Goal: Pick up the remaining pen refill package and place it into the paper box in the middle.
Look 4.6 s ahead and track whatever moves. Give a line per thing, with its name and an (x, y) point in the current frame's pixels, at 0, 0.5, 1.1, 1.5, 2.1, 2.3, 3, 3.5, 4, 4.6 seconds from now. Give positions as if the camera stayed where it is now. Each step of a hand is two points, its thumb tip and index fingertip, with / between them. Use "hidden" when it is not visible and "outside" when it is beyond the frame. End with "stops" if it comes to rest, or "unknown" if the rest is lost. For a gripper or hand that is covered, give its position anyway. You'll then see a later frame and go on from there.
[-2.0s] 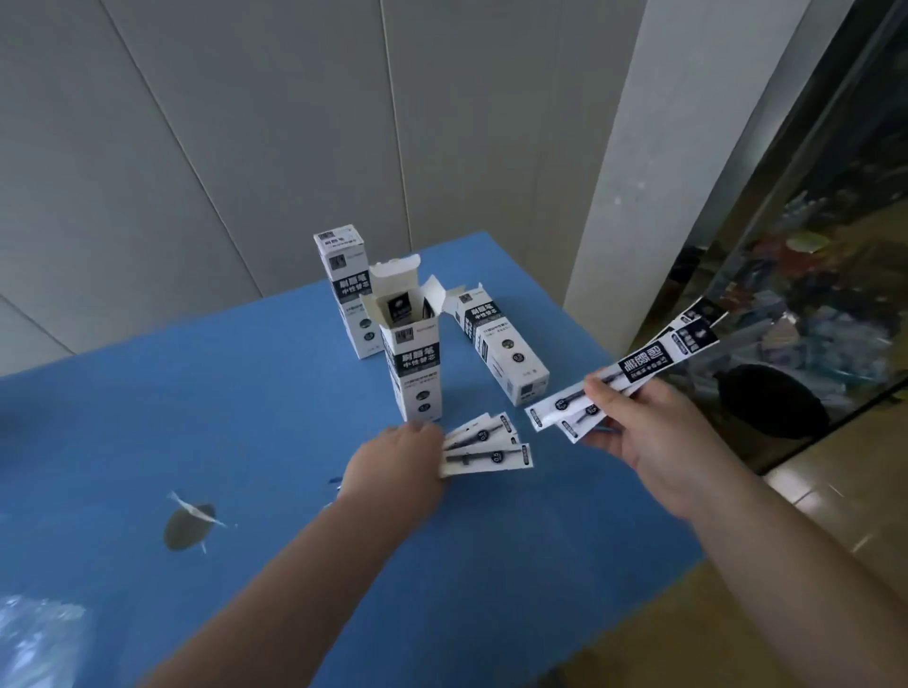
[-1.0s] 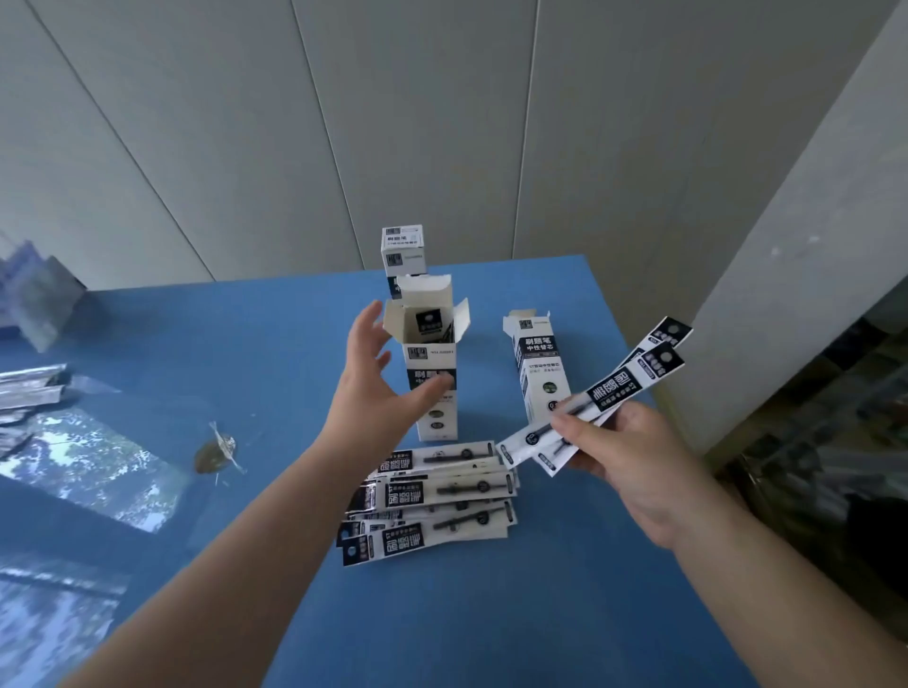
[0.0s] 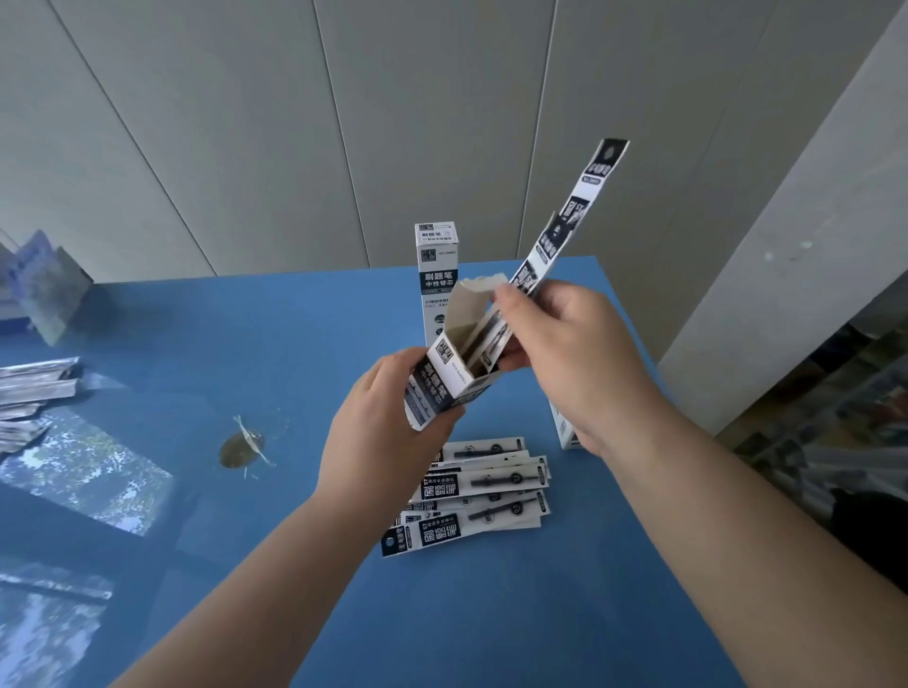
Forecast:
open white and black paper box: (448, 369) (454, 365) (438, 350) (409, 358) (373, 358) (394, 361) (436, 368) (406, 359) (401, 363) (393, 354)
pair of pen refill packages: hidden hidden (466, 475) (441, 475) (493, 414) (510, 367) (535, 305) hidden hidden hidden
pair of pen refill packages: hidden hidden hidden hidden hidden hidden hidden (454, 463) (453, 464) (518, 384)
left hand: (458, 408)/(435, 360) (459, 406)/(439, 359) (451, 390)/(424, 342) (422, 395)/(393, 347) (387, 392)/(356, 347) (401, 395)/(374, 354) (426, 406)/(407, 358) (411, 397)/(385, 353) (406, 401)/(378, 359) (402, 387)/(373, 347)
right hand: (493, 289)/(501, 329) (480, 300)/(496, 313) (508, 335)/(510, 343) (449, 476)/(460, 471) (491, 415)/(498, 422) (507, 366)/(501, 372) (525, 318)/(513, 318) (477, 422)/(486, 406) (460, 466)/(470, 460) (516, 398)/(515, 405)

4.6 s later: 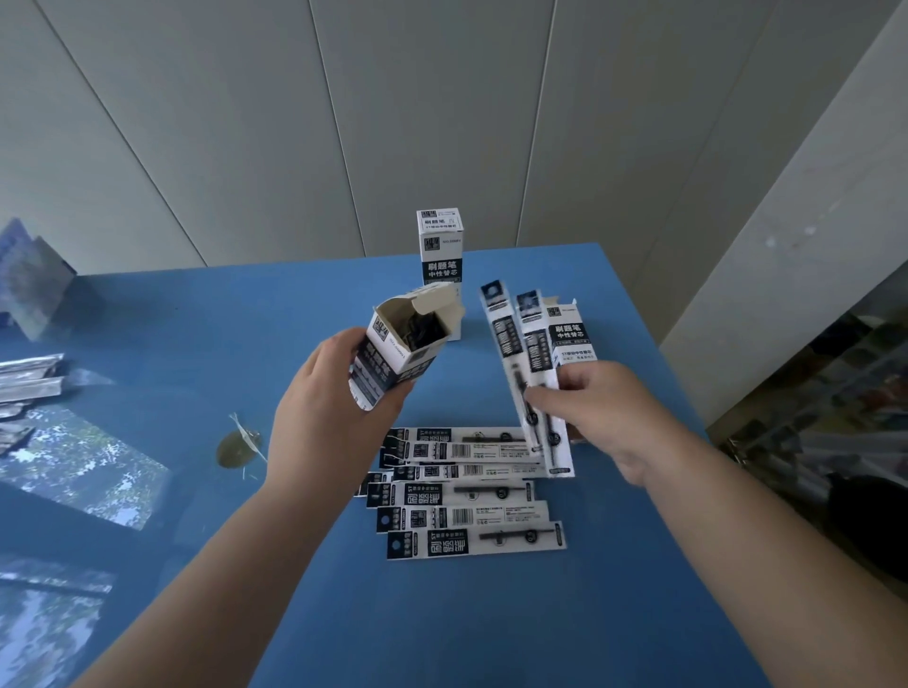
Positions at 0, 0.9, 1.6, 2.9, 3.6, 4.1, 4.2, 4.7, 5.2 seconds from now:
open white and black paper box: (397, 349) (434, 362) (438, 359) (412, 365) (408, 364) (405, 359) (410, 360) (432, 368) (442, 376)
pair of pen refill packages: (529, 379) (569, 277) (501, 293) hidden hidden hidden hidden hidden hidden
pair of pen refill packages: hidden hidden (471, 452) (458, 455) (483, 427) (540, 371) (553, 353) (591, 266) (563, 267)
left hand: (407, 383)/(376, 342) (445, 400)/(419, 353) (443, 400)/(415, 354) (417, 407)/(385, 363) (414, 404)/(379, 361) (412, 398)/(380, 354) (415, 399)/(385, 356) (438, 408)/(411, 360) (450, 416)/(424, 364)
right hand: (525, 393)/(524, 401) (516, 300)/(520, 317) (508, 280)/(514, 297) (462, 467)/(458, 449) (477, 440)/(515, 453) (512, 378)/(519, 396) (527, 357)/(519, 369) (534, 266)/(540, 284) (495, 281)/(506, 308)

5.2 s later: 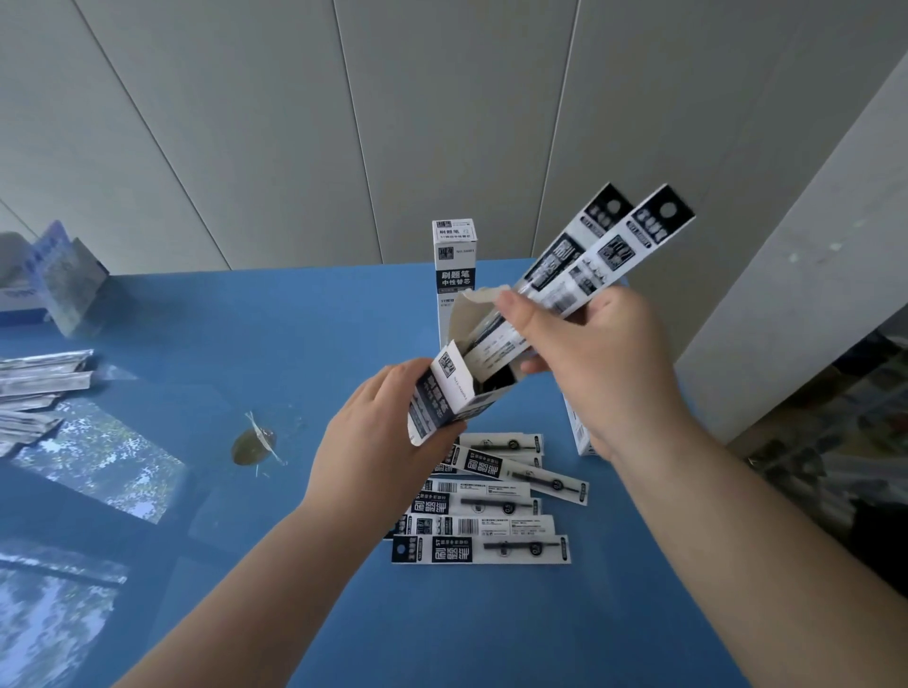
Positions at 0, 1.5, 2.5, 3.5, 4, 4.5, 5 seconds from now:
open white and black paper box: (451, 383) (424, 369) (405, 364) (391, 345) (399, 346) (406, 352) (422, 358)
bunch of three pen refill packages: (504, 471) (475, 464) (466, 470) (476, 450) (513, 398) (521, 405) (595, 242)
left hand: (458, 423)/(434, 371) (434, 415)/(404, 370) (414, 404)/(385, 362) (406, 385)/(375, 336) (407, 388)/(381, 339) (412, 397)/(386, 347) (428, 403)/(403, 353)
right hand: (505, 292)/(516, 319) (460, 469)/(473, 437) (489, 467)/(488, 469) (499, 450)/(505, 458) (504, 408)/(500, 404) (511, 406)/(511, 414) (571, 260)/(563, 276)

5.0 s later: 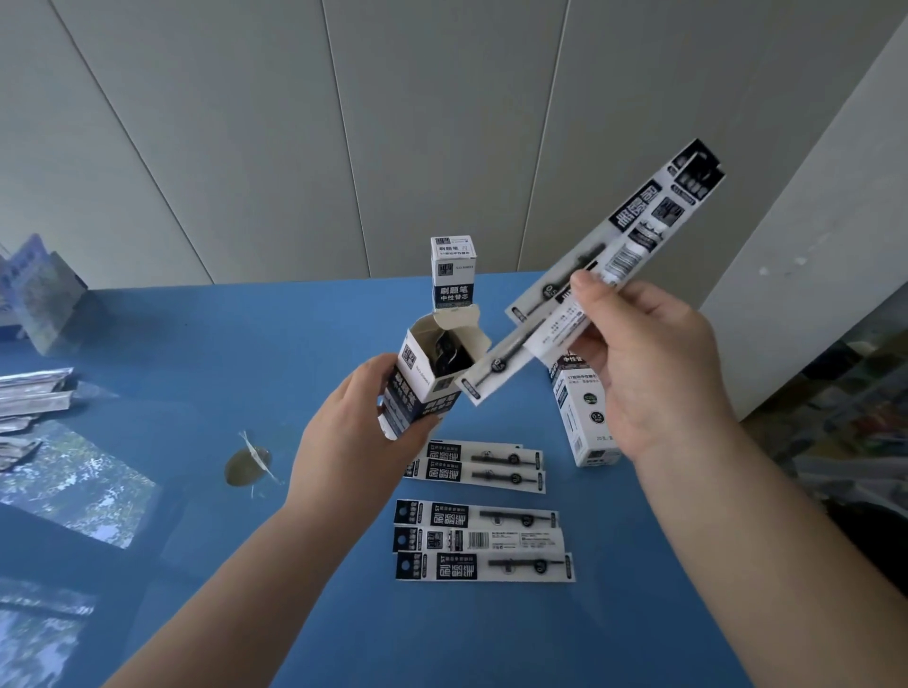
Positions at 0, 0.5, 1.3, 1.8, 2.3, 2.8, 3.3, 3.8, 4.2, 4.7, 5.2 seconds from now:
open white and black paper box: (427, 374) (438, 378) (448, 394) (452, 385) (456, 384) (452, 367) (448, 376) (428, 379) (420, 390) (419, 397) (425, 397)
bunch of three pen refill packages: (603, 264) (635, 245) (515, 264) (562, 258) (531, 263) (488, 333) (469, 353) hidden hidden hidden hidden
pair of pen refill packages: (474, 458) (474, 458) (474, 458) (474, 458) (474, 458) (474, 458) (474, 458) (474, 460) (480, 471) (522, 465) (572, 416)
left hand: (433, 419)/(407, 369) (447, 425)/(417, 374) (456, 433)/(426, 376) (458, 430)/(429, 377) (463, 424)/(438, 373) (457, 413)/(430, 361) (458, 420)/(431, 367) (433, 424)/(406, 376) (425, 435)/(395, 387) (424, 444)/(392, 397) (430, 442)/(398, 395)
right hand: (576, 280)/(570, 295) (565, 284)/(559, 289) (481, 312)/(485, 315) (502, 310)/(499, 309) (488, 319)/(489, 317) (500, 297)/(493, 282) (474, 351)/(470, 352) (484, 453)/(485, 435) (491, 463)/(496, 481) (503, 458)/(541, 463) (533, 410)/(534, 417)

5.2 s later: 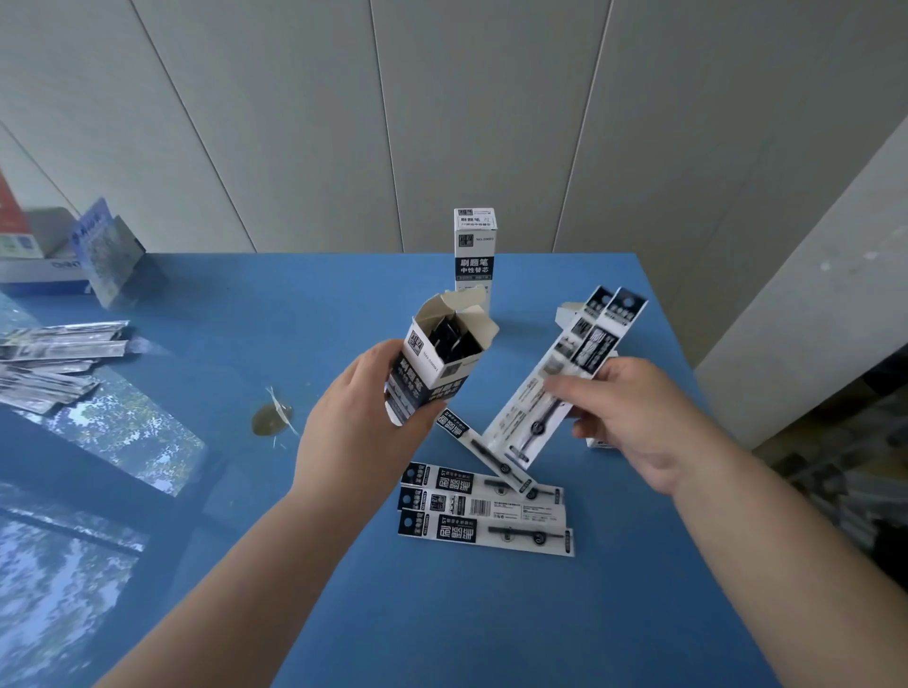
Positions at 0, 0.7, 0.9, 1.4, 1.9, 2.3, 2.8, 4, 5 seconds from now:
open white and black paper box: (434, 360) (455, 375) (456, 375) (456, 363) (468, 355) (467, 364) (440, 351) (422, 368) (422, 345)
pair of pen refill packages: (565, 376) (557, 265) (545, 259) (522, 293) (500, 318) (492, 333) hidden hidden hidden
pair of pen refill packages: (481, 496) (481, 496) (481, 496) (481, 496) (481, 496) (481, 496) (481, 496) (485, 456) (539, 365)
left hand: (436, 405)/(408, 356) (455, 412)/(435, 357) (453, 412)/(435, 357) (463, 404)/(441, 352) (475, 399)/(454, 345) (474, 407)/(452, 352) (442, 398)/(419, 348) (422, 415)/(400, 358) (422, 390)/(402, 337)
right hand: (541, 382)/(542, 389) (524, 289)/(518, 303) (517, 279)/(524, 306) (500, 295)/(502, 308) (485, 329)/(501, 348) (487, 345)/(495, 356) (508, 329)/(505, 337) (507, 463)/(502, 463) (513, 372)/(505, 368)

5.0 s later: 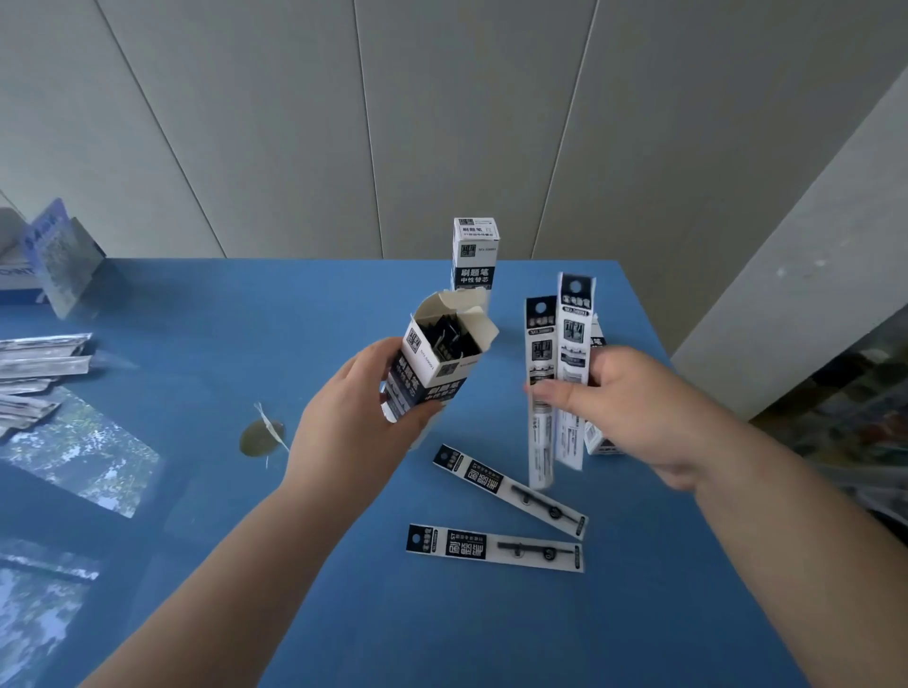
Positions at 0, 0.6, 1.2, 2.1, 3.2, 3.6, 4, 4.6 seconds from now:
open white and black paper box: (434, 360) (450, 356) (451, 369) (474, 366) (446, 360) (435, 362) (434, 364) (448, 369)
pair of pen refill packages: (558, 380) (591, 267) (521, 294) (502, 329) hidden hidden hidden hidden
pair of pen refill packages: (501, 521) (501, 521) (501, 521) (501, 521) (501, 515) (507, 483) (540, 462) (610, 357)
left hand: (435, 407)/(412, 353) (450, 406)/(430, 351) (456, 409)/(436, 353) (471, 406)/(455, 348) (448, 403)/(425, 352) (437, 406)/(412, 358) (442, 412)/(413, 360) (450, 414)/(424, 361)
right hand: (529, 386)/(519, 383) (570, 270)/(561, 278) (506, 286)/(511, 300) (496, 346)/(526, 370) (498, 548)/(505, 472) (523, 483)/(514, 484) (539, 469)/(530, 472) (575, 353)/(568, 352)

